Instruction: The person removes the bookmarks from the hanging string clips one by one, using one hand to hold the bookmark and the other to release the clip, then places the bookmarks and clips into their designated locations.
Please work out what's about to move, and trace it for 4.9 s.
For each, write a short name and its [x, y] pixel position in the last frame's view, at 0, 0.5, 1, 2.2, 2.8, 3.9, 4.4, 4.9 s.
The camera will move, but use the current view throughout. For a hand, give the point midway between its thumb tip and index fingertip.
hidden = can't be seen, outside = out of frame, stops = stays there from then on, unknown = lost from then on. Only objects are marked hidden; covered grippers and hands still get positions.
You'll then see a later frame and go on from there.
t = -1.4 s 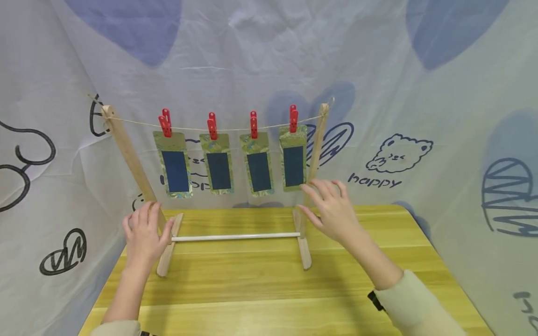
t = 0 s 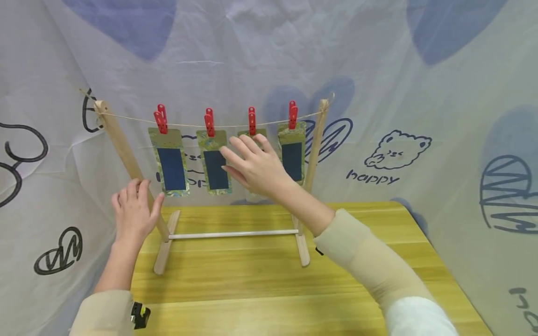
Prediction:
left hand: [160, 187] [160, 184] [162, 182] [163, 178] [166, 179] [170, 180] [169, 183] [168, 186]
right hand: [224, 159] [200, 148] [185, 139] [170, 122] [163, 120] [162, 116] stops

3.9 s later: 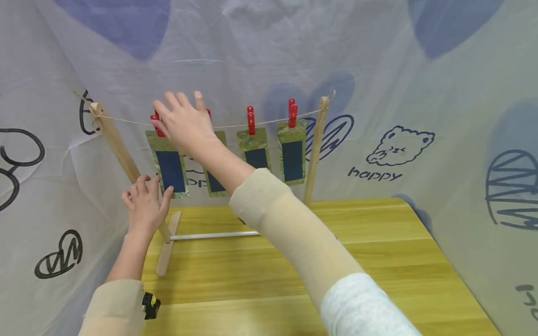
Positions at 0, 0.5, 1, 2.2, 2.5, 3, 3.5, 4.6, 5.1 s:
green and blue bookmark: [169, 165] [169, 165] [170, 165] [167, 166] [165, 165] [163, 164] [162, 163] [159, 169] [162, 176]
red clothespin: [157, 125] [159, 125] [159, 125] [165, 126] [166, 125] [167, 122] [167, 118] [184, 118] [202, 125]
left hand: [169, 182] [168, 185] [167, 187] [161, 188] [160, 188] [157, 188] [157, 189] [155, 195] [157, 201]
right hand: [158, 117] [159, 116] [160, 116] [166, 115] [166, 115] [168, 113] [169, 109] [186, 114] [205, 123]

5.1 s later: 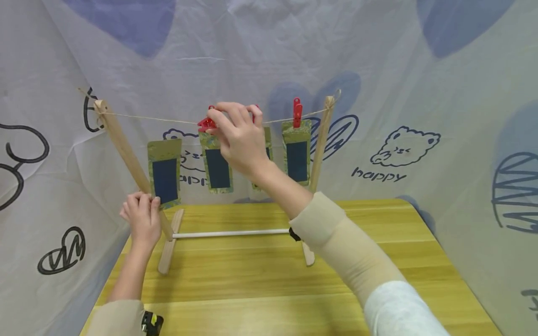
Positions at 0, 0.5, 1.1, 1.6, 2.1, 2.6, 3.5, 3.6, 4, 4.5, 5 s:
green and blue bookmark: [165, 175] [168, 181] [172, 190] [176, 196] [181, 202] [188, 208] [197, 220] [197, 221] [199, 228] [203, 236] [202, 246]
red clothespin: [207, 124] [224, 134] [248, 144] [265, 153] [279, 164] [292, 174] [309, 194] [310, 195] [318, 203] [327, 216] [329, 227]
left hand: [160, 199] [164, 207] [168, 215] [173, 220] [177, 224] [182, 231] [190, 238] [190, 239] [191, 245] [195, 253] [195, 262]
right hand: [209, 122] [231, 131] [251, 142] [268, 151] [281, 162] [294, 174] [309, 191] [310, 193] [317, 201] [324, 214] [326, 225]

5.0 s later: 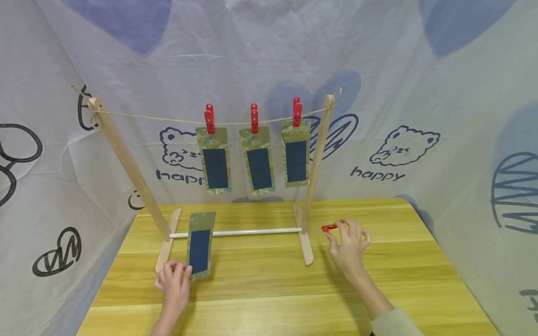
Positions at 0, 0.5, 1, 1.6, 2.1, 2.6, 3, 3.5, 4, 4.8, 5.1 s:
green and blue bookmark: [200, 246] [202, 254] [203, 259] [203, 263] [204, 267] [206, 271] [206, 274] [207, 276] stops
red clothespin: [329, 228] [331, 238] [334, 245] [338, 251] [341, 254] [341, 257] [340, 257] [340, 255] hidden hidden hidden
left hand: [192, 263] [194, 270] [194, 276] [194, 279] [195, 282] [197, 284] [197, 285] [198, 289] stops
right hand: [325, 226] [327, 234] [329, 241] [331, 247] [332, 249] [332, 250] [331, 250] [331, 247] [328, 249] stops

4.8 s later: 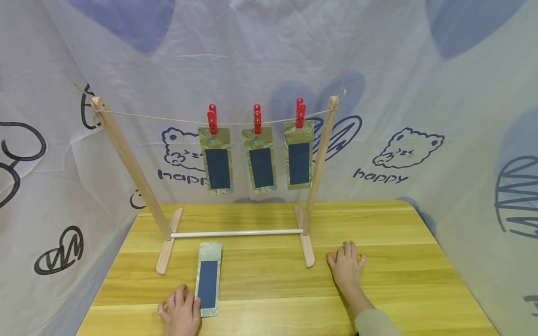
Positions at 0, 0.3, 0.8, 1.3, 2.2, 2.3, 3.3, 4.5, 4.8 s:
left hand: [199, 291] [199, 293] [200, 293] [200, 292] [200, 293] [200, 293] [201, 290] [203, 274] [204, 266]
right hand: [328, 250] [328, 249] [328, 249] [328, 248] [328, 250] [328, 250] [331, 246] [325, 225] [322, 219]

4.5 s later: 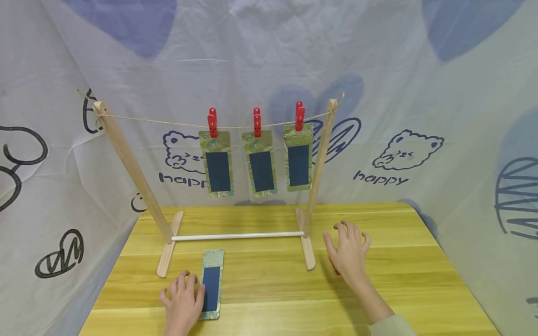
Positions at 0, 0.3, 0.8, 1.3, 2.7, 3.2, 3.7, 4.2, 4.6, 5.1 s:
left hand: [203, 277] [204, 269] [206, 256] [208, 241] [209, 214] [207, 207] [206, 200] [206, 195] [206, 191] [207, 190]
right hand: [325, 228] [322, 222] [316, 211] [307, 201] [286, 175] [277, 164] [266, 156] [257, 147] [251, 140] [240, 133]

